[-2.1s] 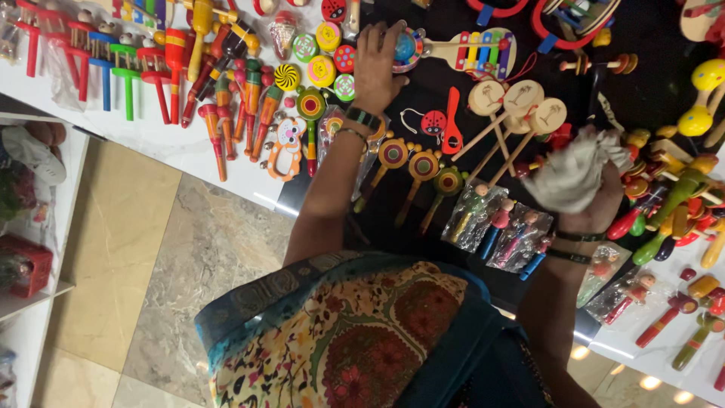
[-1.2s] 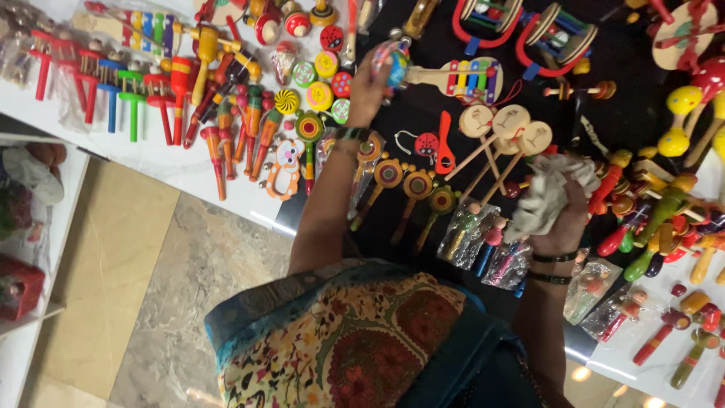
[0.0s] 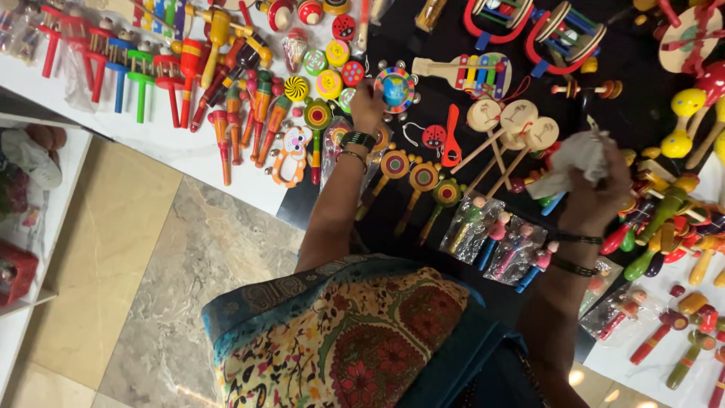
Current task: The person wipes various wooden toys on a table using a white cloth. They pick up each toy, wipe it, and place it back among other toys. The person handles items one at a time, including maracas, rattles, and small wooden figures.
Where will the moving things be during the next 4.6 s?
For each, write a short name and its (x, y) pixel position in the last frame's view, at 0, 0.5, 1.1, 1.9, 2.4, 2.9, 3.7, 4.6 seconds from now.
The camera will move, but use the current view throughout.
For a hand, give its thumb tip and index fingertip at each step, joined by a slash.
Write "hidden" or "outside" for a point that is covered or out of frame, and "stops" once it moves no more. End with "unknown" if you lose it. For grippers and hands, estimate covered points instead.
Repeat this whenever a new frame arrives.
white cloth: (575, 161) (584, 164) (547, 167) (557, 179) (567, 163) (566, 157) (569, 159) (560, 153)
red ladybug castanet: (434, 137) (421, 117) (400, 85) (422, 124) (420, 130) (417, 138) stops
orange spoon-shaped toy: (452, 139) (452, 139) (424, 116) (439, 130) stops
guitar-shaped wooden xylophone: (475, 74) (475, 74) (475, 74) (475, 74) (475, 74) (473, 76) (473, 79) (447, 61)
left hand: (383, 81)/(375, 78) (434, 154)/(448, 124) (403, 106)/(398, 69) (413, 135)/(421, 110) (412, 134)/(428, 117) (432, 68)/(447, 51) (429, 95)/(437, 85) (436, 91)/(438, 61)
right hand: (572, 169)/(600, 138) (584, 173)/(616, 143) (544, 174)/(567, 148) (551, 186)/(573, 158) (565, 168)/(589, 140) (563, 164)/(591, 137) (568, 165)/(597, 137) (559, 160)/(585, 129)

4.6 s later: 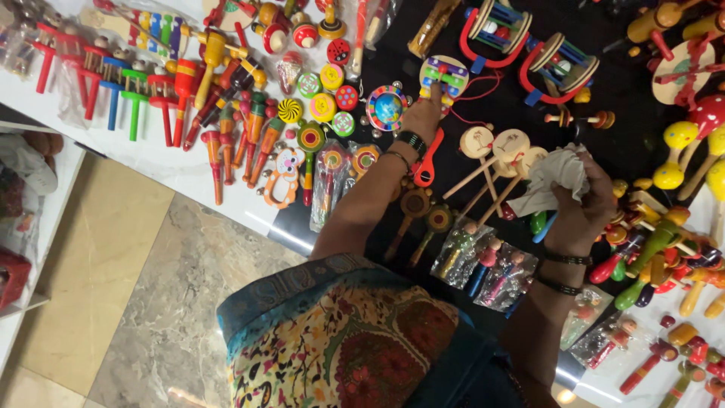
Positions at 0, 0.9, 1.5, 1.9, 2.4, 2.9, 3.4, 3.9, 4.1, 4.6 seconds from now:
white cloth: (553, 179) (552, 186) (540, 151) (561, 133) (571, 223) (609, 290) (617, 309) (590, 337) (605, 380) (545, 311)
red castanet with white rabbit: hidden hidden (452, 19) (507, 114) (530, 196) (543, 231) (509, 272) (490, 355) (507, 377) (474, 294)
left hand: (432, 108)/(436, 79) outside (440, 49)/(439, 33) (489, 147)/(490, 128) (505, 197)/(520, 145) (510, 228)/(548, 179) (479, 275)/(523, 222) (439, 351)/(512, 311) (454, 363)/(527, 370) (441, 257)/(490, 277)
right hand: (552, 186)/(578, 156) (554, 187)/(571, 159) (547, 157)/(573, 125) (558, 146)/(589, 96) (573, 218)/(599, 180) (633, 299)/(664, 252) (638, 329)/(630, 267) (641, 347)/(604, 319) (596, 386)/(602, 357) (586, 337)/(551, 301)

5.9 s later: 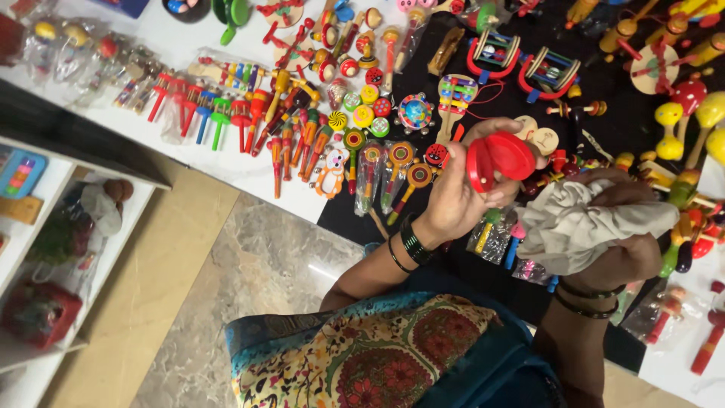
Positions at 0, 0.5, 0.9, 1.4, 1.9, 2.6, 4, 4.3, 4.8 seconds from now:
white cloth: (583, 223) (594, 211) (597, 203) (601, 206) (603, 206) (603, 192) (591, 152) (575, 162) (595, 171)
red castanet with white rabbit: (498, 161) (516, 158) (514, 158) (502, 158) (499, 156) (513, 124) (551, 188) (541, 189) (540, 194)
left hand: (447, 139)/(509, 132) (460, 147)/(520, 123) (469, 154)/(517, 133) (461, 150)/(503, 143) (460, 149)/(498, 142) (481, 131)/(495, 87) (554, 221)/(561, 166) (547, 203)/(553, 161) (546, 200)/(553, 151)
right hand: (624, 229)/(593, 214) (638, 211)/(609, 200) (639, 196)/(615, 191) (645, 203)/(614, 199) (649, 206)/(617, 201) (644, 186)/(625, 162) (598, 152)/(581, 140) (599, 162)/(565, 146) (561, 171)/(576, 153)

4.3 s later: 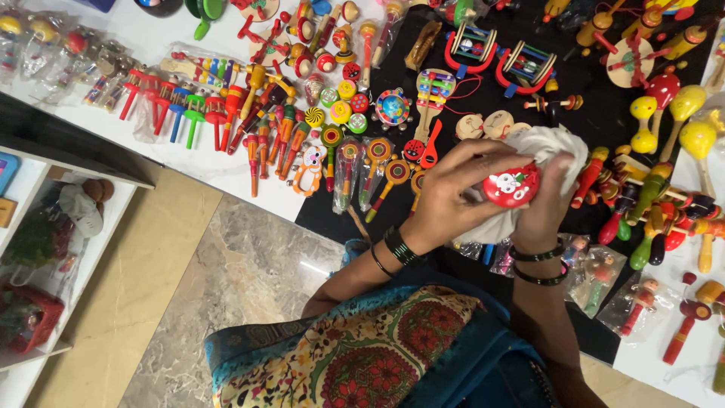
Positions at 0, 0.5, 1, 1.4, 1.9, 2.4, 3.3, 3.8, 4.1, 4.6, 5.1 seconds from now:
white cloth: (548, 156) (565, 166) (574, 160) (611, 100) (606, 113) (585, 135) (574, 138) (572, 139) (562, 146) (514, 144) (478, 138)
red castanet with white rabbit: (511, 185) (515, 190) (534, 179) (586, 109) (576, 83) (565, 125) (557, 122) (543, 130) (514, 97) (445, 76) (372, 34)
left hand: (518, 199)/(522, 157) (517, 195)/(522, 146) (517, 198)/(529, 145) (553, 144)/(572, 72) (531, 104)/(542, 54) (533, 163)/(547, 87) (541, 161)/(552, 85) (549, 160)/(561, 86) (530, 127)/(527, 77) (463, 95)/(466, 78) (390, 54)/(384, 46)
right hand: (571, 156)/(539, 140) (532, 166)/(547, 148) (573, 153)/(571, 138) (608, 89)/(595, 75) (672, 87)/(667, 60) (536, 135)/(536, 127) (549, 168)/(557, 133) (549, 162)/(554, 120) (568, 156)/(566, 140) (523, 139)/(522, 129) (488, 135)/(495, 119)

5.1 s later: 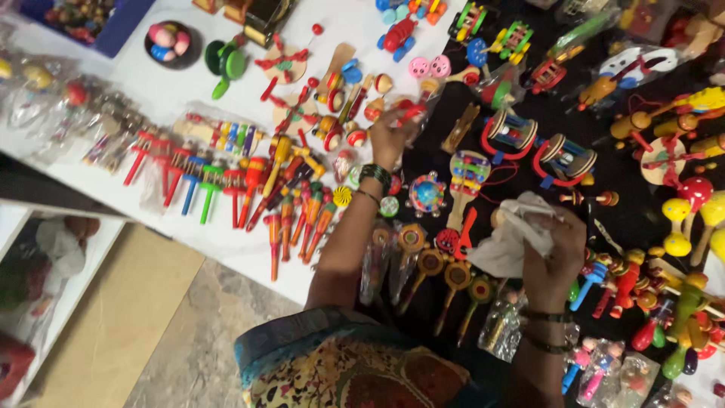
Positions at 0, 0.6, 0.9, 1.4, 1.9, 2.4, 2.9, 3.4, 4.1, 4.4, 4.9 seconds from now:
white cloth: (515, 232) (533, 240) (544, 223) (553, 251) (559, 293) (555, 266) (560, 265) (618, 271) (691, 281) (666, 290) (721, 347)
red castanet with white rabbit: (408, 111) (414, 86) (403, 92) (406, 87) stops
ladybug clapper with wooden handle: (469, 76) (469, 76) (469, 76) (469, 76) (469, 76) (467, 94) (535, 55) (667, 186) outside outside outside
left hand: (415, 117)/(408, 107) (410, 92)/(409, 87) (398, 102)/(399, 96) (430, 114)/(426, 101) (449, 113)/(451, 71) (447, 112)/(452, 99) (498, 96)/(500, 71) (562, 187)/(584, 192) (617, 280)/(630, 240) (604, 271)/(611, 244) (610, 293)/(622, 272)
right hand: (525, 229)/(537, 218) (545, 242)/(554, 223) (556, 223)/(568, 208) (567, 248)/(578, 240) (578, 295)/(590, 285) (573, 264)/(583, 255) (574, 262)/(587, 253) (640, 298)/(661, 273) (641, 298)/(710, 271) (623, 308)/(663, 284) (681, 346)/outside

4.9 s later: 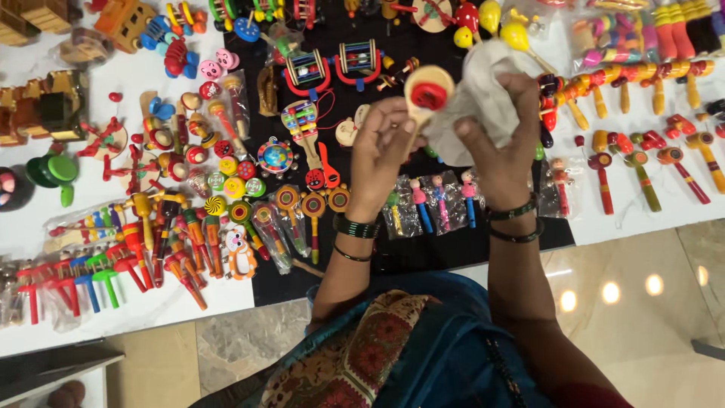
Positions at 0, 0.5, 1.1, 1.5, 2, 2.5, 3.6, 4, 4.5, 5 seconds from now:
white cloth: (478, 102) (485, 125) (468, 116) (459, 89) (461, 93) (431, 141) (455, 103) (468, 120) (468, 145) (467, 169)
ladybug clapper with wooden handle: (428, 92) (442, 111) (418, 103) (444, 112) (411, 81) (361, 90) (421, 131) (437, 140) (444, 139) (446, 153)
left hand: (410, 124)/(409, 103) (424, 122)/(426, 106) (408, 116)/(410, 100) (435, 135)/(431, 114) (404, 110)/(406, 87) (375, 101)/(415, 96) (413, 122)/(416, 164) (430, 137)/(429, 170) (442, 143)/(435, 155) (450, 160)/(440, 145)
right hand: (458, 122)/(494, 89) (510, 106)/(511, 88) (496, 93)/(484, 74) (471, 99)/(466, 76) (493, 109)/(480, 72) (454, 152)/(439, 133) (432, 141)/(447, 121) (504, 120)/(481, 96) (478, 116)/(481, 125) (466, 146)/(480, 135)

